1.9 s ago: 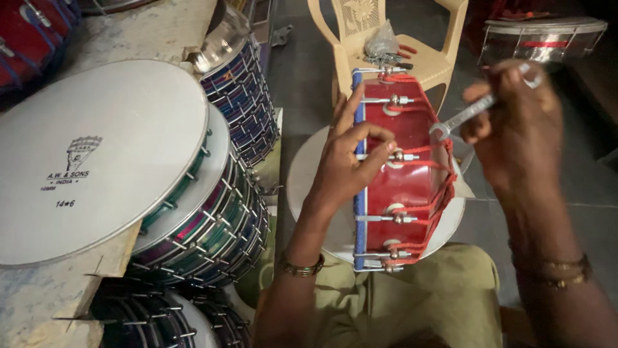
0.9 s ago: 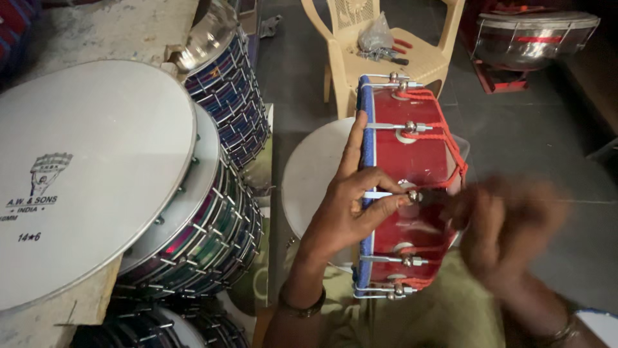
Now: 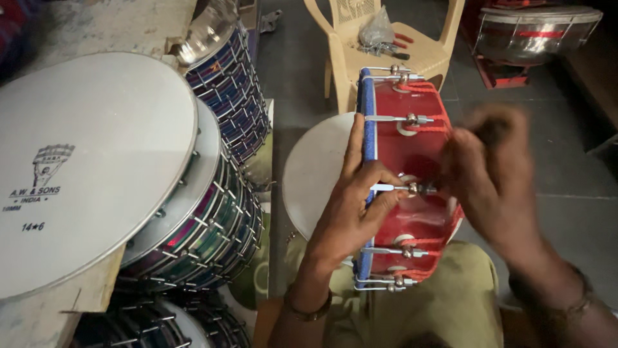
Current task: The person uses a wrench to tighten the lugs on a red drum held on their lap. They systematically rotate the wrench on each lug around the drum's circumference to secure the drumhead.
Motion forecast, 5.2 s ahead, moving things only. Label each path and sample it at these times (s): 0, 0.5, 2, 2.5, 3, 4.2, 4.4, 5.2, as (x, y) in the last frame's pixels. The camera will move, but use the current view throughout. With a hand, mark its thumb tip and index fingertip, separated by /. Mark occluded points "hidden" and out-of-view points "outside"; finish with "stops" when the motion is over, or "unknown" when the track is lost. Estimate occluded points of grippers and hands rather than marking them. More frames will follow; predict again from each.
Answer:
steel wrench: (468, 155) (458, 210) (459, 129) (444, 192) (486, 136) (446, 179) (466, 164) (463, 166)
left hand: (400, 194)/(396, 188) (398, 193)/(393, 184) (390, 184)/(383, 139) (387, 178)/(352, 122) (386, 176)/(354, 125) (385, 176)/(356, 121) (391, 176)/(362, 121) (395, 159)/(364, 107)
right hand: (458, 134)/(469, 124) (470, 222)/(486, 220) (464, 104)/(464, 91) (461, 190)/(470, 195) (511, 113)/(519, 105) (442, 196)/(455, 196) (475, 153)/(475, 160) (472, 174)/(481, 176)

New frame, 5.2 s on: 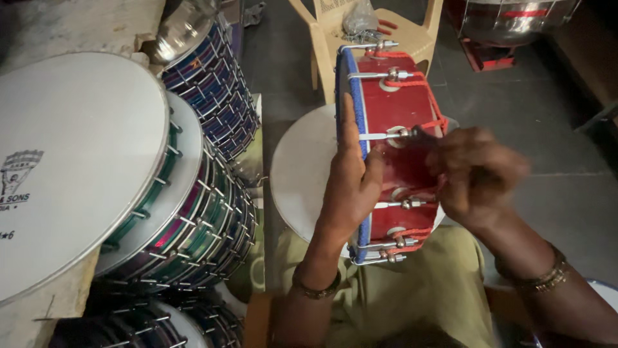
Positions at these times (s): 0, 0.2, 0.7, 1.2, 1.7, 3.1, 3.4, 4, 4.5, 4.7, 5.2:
red drum with blue rim: (391, 153) (390, 147) (399, 143) (390, 134) (394, 138) (393, 137) (393, 137) (392, 135) (391, 133) (390, 133) (394, 138)
steel wrench: (446, 147) (445, 141) (505, 168) (434, 190) (456, 130) (445, 146) (463, 146) (428, 136) (436, 183) (437, 146) (461, 177)
left hand: (378, 145)/(343, 93) (380, 145)/(347, 90) (384, 128)/(349, 68) (373, 117)/(344, 69) (372, 124)/(347, 69) (369, 125)/(346, 72) (371, 123)/(346, 73) (379, 118)/(353, 71) (375, 122)/(352, 71) (376, 117)/(353, 68) (378, 122)/(353, 73)
right hand: (456, 154)/(464, 156) (439, 130)/(448, 130) (550, 156)/(534, 157) (435, 211)/(445, 215) (468, 107)/(476, 96) (444, 128)/(451, 118) (473, 135)/(483, 120) (424, 109)/(423, 94) (442, 181)/(446, 192) (435, 135)/(444, 125) (479, 179)/(493, 169)

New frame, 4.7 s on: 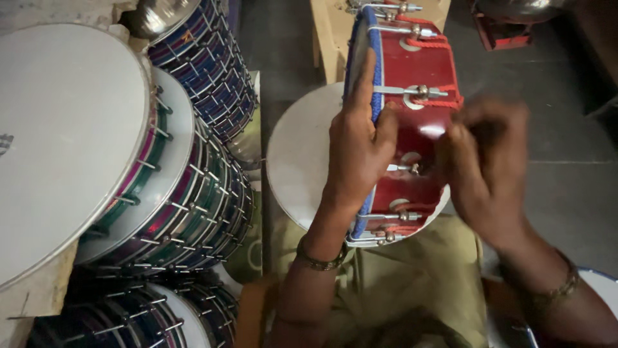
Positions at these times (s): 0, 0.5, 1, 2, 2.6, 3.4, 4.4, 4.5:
red drum with blue rim: (402, 126) (406, 132) (408, 129) (412, 124) (406, 114) (406, 112) (425, 117) (427, 116)
steel wrench: (456, 145) (483, 185) (451, 127) (455, 102) (435, 204) (430, 210) (458, 175) (457, 172)
left hand: (387, 107)/(365, 47) (388, 113)/(365, 54) (387, 109)/(366, 48) (397, 122)/(378, 73) (389, 113)/(394, 80) (392, 112)/(397, 82) (404, 109)/(385, 61) (414, 135)/(373, 79)
right hand: (455, 132)/(466, 121) (505, 189)/(522, 178) (450, 95)/(449, 81) (464, 62)/(471, 49) (443, 228)/(447, 225) (418, 239)/(429, 230) (436, 173)/(429, 155) (433, 165)/(429, 149)

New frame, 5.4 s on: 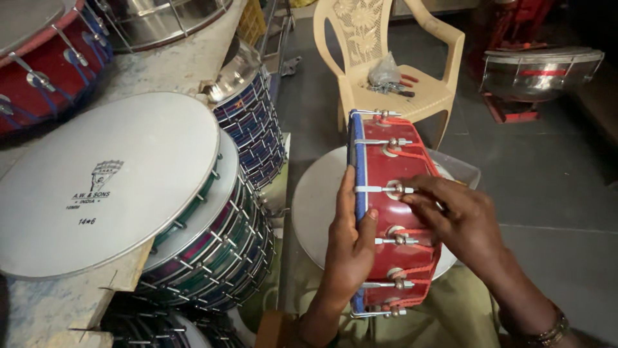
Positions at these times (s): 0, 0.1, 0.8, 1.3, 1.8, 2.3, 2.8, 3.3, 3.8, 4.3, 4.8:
red drum with blue rim: (396, 213) (393, 212) (384, 210) (380, 208) (382, 207) (380, 199) (385, 193) (382, 193) (383, 193) (380, 190) (383, 186)
steel wrench: (439, 205) (435, 208) (425, 214) (422, 213) (425, 208) (423, 248) (428, 238) (427, 238) (424, 241) (434, 256) (418, 265)
left hand: (374, 210)/(353, 166) (371, 214)/(351, 172) (359, 220)/(339, 181) (355, 217)/(334, 180) (357, 216)/(337, 178) (362, 234)/(331, 193) (363, 246)/(348, 222) (361, 241)/(345, 218) (360, 241)/(347, 217) (357, 222)/(343, 197) (360, 220)/(345, 195)
right hand: (411, 198)/(408, 179) (409, 198)/(407, 181) (395, 207)/(388, 190) (391, 207)/(386, 187) (397, 201)/(389, 183) (394, 236)/(392, 215) (397, 225)/(395, 207) (396, 232)/(395, 209) (395, 227)/(396, 209) (398, 252)/(398, 231) (390, 252)/(393, 236)

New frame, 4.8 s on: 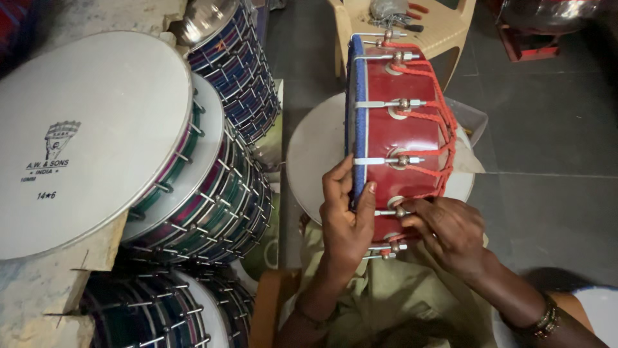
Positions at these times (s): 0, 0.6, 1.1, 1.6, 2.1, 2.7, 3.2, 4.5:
red drum with blue rim: (400, 145) (401, 140) (399, 142) (399, 142) (396, 141) (400, 159) (393, 146) (387, 131)
steel wrench: (435, 235) (439, 237) (450, 239) (428, 257) (424, 259) (452, 206) (469, 181) (438, 176)
left hand: (371, 185)/(353, 155) (371, 185)/(353, 157) (366, 213)/(351, 179) (355, 214)/(352, 186) (367, 215)/(354, 185) (374, 155)/(361, 129) (377, 224)/(369, 208) (364, 168)/(332, 128)
right hand: (403, 220)/(408, 202) (414, 215)/(412, 202) (416, 233)/(416, 213) (398, 246)/(397, 231) (400, 243)/(401, 231) (416, 186)/(416, 173) (430, 174)/(434, 155) (403, 171)/(397, 155)

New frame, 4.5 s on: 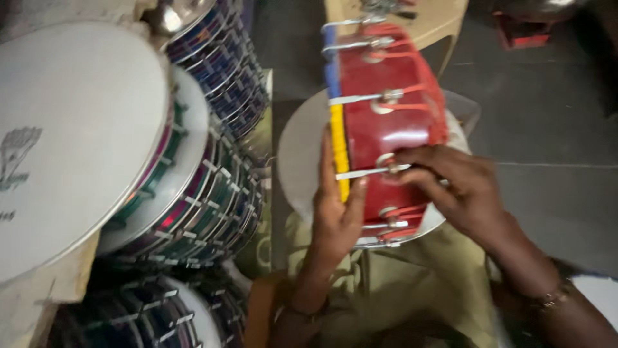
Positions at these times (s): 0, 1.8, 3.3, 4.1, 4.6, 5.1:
red drum with blue rim: (386, 133) (398, 118) (405, 124) (402, 119) stops
steel wrench: (444, 182) hidden (445, 217) (443, 216) (450, 215) (422, 240)
left hand: (362, 175)/(325, 132) (371, 161)/(321, 124) (376, 193)/(351, 151) (370, 198)/(353, 187) (368, 198)/(350, 181) (364, 200)/(353, 173)
right hand: (405, 177)/(398, 159) (423, 212)/(421, 197) (413, 195)/(417, 185) (411, 194)/(412, 183) (415, 196)/(416, 185) (393, 225)/(402, 217)

